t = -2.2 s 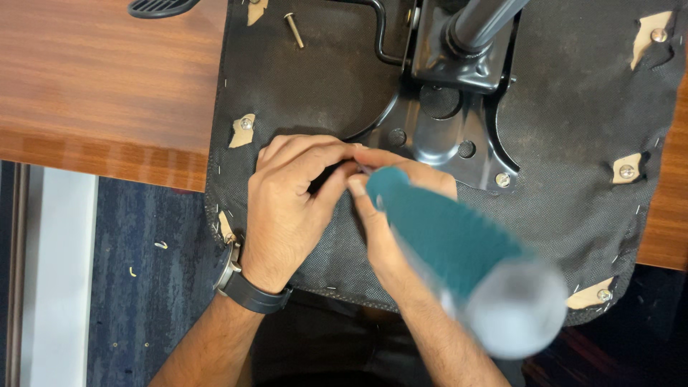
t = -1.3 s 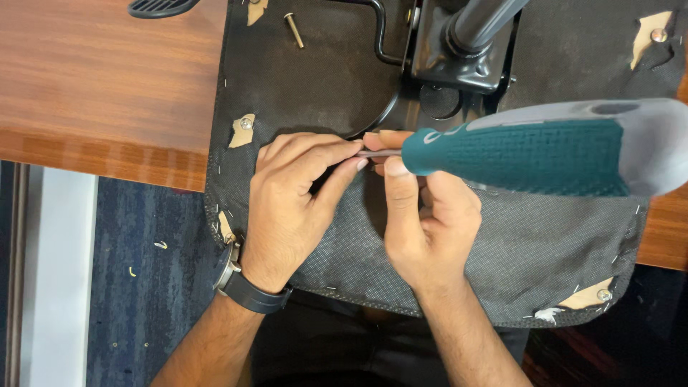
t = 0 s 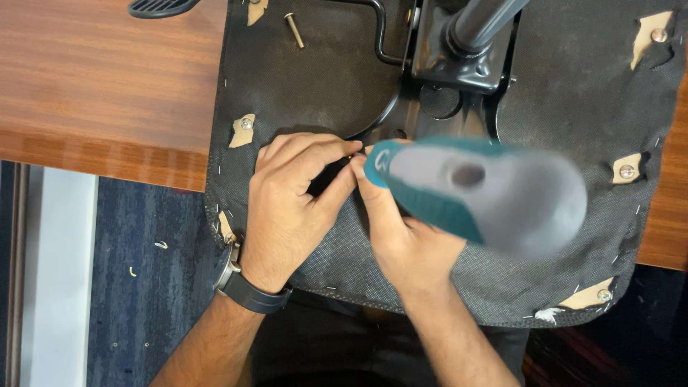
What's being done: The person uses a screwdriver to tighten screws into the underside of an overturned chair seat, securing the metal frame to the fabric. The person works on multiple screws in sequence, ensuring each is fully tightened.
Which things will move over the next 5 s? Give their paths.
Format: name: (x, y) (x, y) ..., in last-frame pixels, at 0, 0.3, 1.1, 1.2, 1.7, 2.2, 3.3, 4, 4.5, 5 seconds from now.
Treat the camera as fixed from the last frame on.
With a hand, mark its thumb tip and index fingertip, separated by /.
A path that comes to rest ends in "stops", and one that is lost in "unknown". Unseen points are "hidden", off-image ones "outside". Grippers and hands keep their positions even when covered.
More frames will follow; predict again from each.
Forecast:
teal and grey screwdriver: (468, 190) (492, 145) (402, 259) (379, 264) (409, 238) (429, 238) (357, 273) (489, 218) (362, 248) (388, 245)
right hand: (366, 164)/(376, 150) (370, 163)/(377, 152) (365, 167)/(399, 146) (344, 178)/(366, 160) (352, 190)/(368, 161) (353, 183)/(357, 175) (337, 201)/(366, 182) (375, 176)/(371, 155) (340, 183)/(355, 153) (342, 198)/(355, 168)

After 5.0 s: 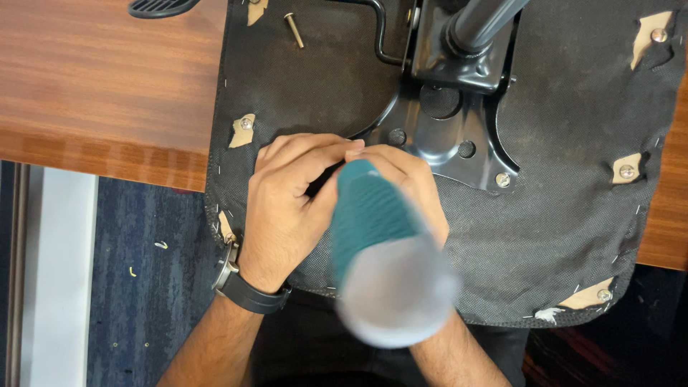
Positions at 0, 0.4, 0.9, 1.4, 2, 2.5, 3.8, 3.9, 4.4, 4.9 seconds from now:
teal and grey screwdriver: (385, 245) (394, 243) (440, 225) (502, 210) (462, 214) (379, 269) (446, 237) (475, 227) (421, 267) (430, 261)
right hand: (339, 198)/(352, 168) (344, 189)/(353, 161) (354, 176)/(358, 157) (367, 168)/(374, 157) (357, 170)/(356, 151) (342, 194)/(358, 173) (361, 174)/(365, 151) (370, 176)/(371, 153) (348, 175)/(371, 153) (350, 183)/(354, 162)

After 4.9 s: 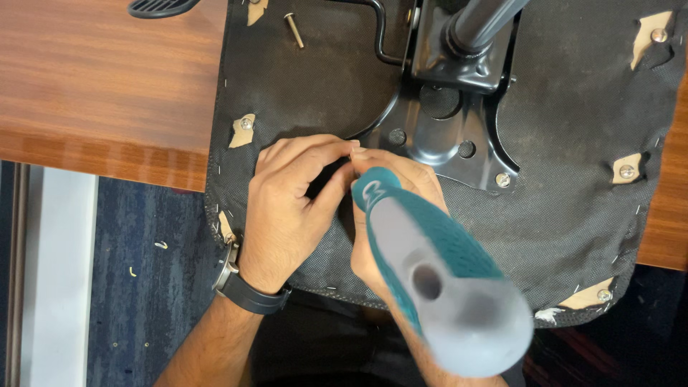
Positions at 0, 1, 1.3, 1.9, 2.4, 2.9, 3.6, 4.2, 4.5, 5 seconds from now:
teal and grey screwdriver: (433, 261) (400, 268) (399, 270) (383, 268) (386, 271) (440, 261) (429, 276) (455, 233) (355, 269) (420, 289)
right hand: (352, 182)/(355, 161) (343, 189)/(361, 171) (344, 186)/(355, 168) (343, 202)/(358, 166) (336, 196)/(360, 178) (352, 179)/(366, 161) (331, 162)/(351, 180) (356, 179)/(359, 160) (334, 194)/(355, 172) (331, 169)/(367, 158)

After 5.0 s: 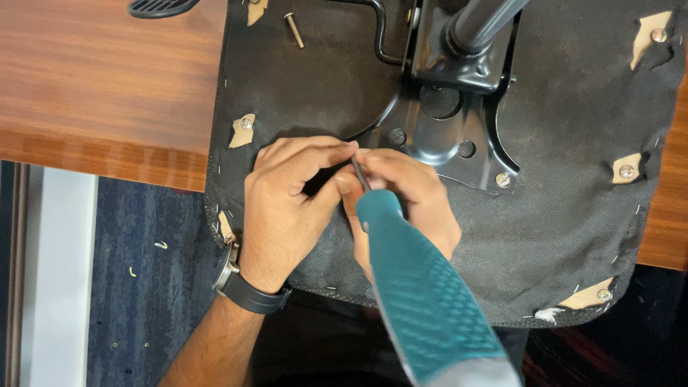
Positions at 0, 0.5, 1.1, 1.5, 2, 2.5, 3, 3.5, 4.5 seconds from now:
teal and grey screwdriver: (425, 290) (404, 289) (322, 283) (500, 217) (484, 252) (453, 257) (315, 277) (468, 228) (465, 270)
right hand: (335, 170)/(372, 158) (331, 177)/(359, 172) (332, 192)/(346, 163) (367, 173)/(369, 162) (362, 175)/(378, 168) (353, 175)/(357, 162) (332, 191)/(339, 155) (361, 168)/(363, 157) (350, 170)/(375, 141)

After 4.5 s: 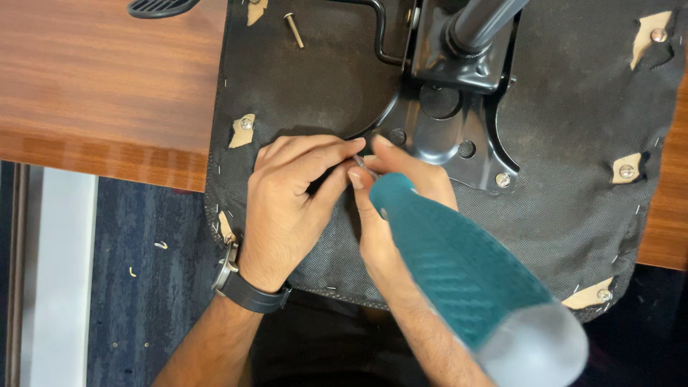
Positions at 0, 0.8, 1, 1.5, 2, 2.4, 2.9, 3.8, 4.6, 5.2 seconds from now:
teal and grey screwdriver: (464, 271) (376, 291) (410, 279) (414, 280) (458, 253) (301, 274) (373, 271) (469, 218) (468, 213) (394, 218)
right hand: (350, 171)/(375, 142) (344, 187)/(356, 170) (346, 179)/(356, 158) (344, 163)/(347, 163) (368, 179)/(368, 148) (328, 185)/(354, 168) (333, 186)/(351, 158) (354, 168)/(360, 140) (355, 165)/(357, 147) (337, 180)/(351, 154)

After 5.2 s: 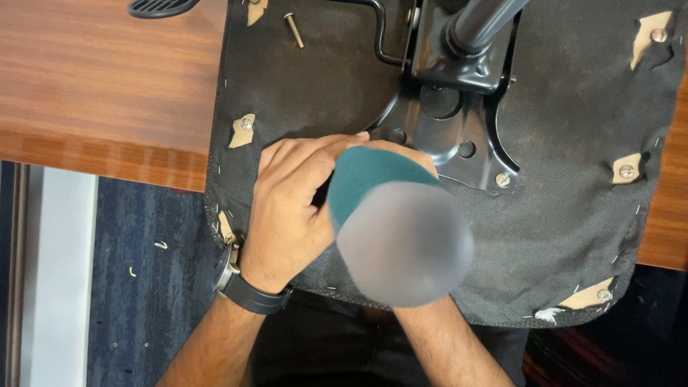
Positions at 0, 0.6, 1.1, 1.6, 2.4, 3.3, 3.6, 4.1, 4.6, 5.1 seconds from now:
teal and grey screwdriver: (394, 218) (382, 230) (358, 260) (356, 257) (430, 282) (494, 274) (492, 281) (456, 276) (336, 270) (411, 286)
left hand: (360, 176)/(361, 147) (360, 176)/(359, 150) (358, 186)/(359, 158) (365, 189)/(360, 157) (349, 171)/(364, 146) (356, 171)/(361, 130) (356, 174)/(363, 135) (355, 177)/(362, 146) (358, 184)/(359, 155) (344, 175)/(363, 143)
right hand: (337, 179)/(352, 154) (331, 181)/(356, 152) (333, 184)/(345, 157) (336, 189)/(351, 160) (340, 169)/(352, 159) (363, 174)/(372, 157) (365, 174)/(375, 157) (354, 176)/(363, 161) (332, 192)/(345, 163) (342, 176)/(351, 162)

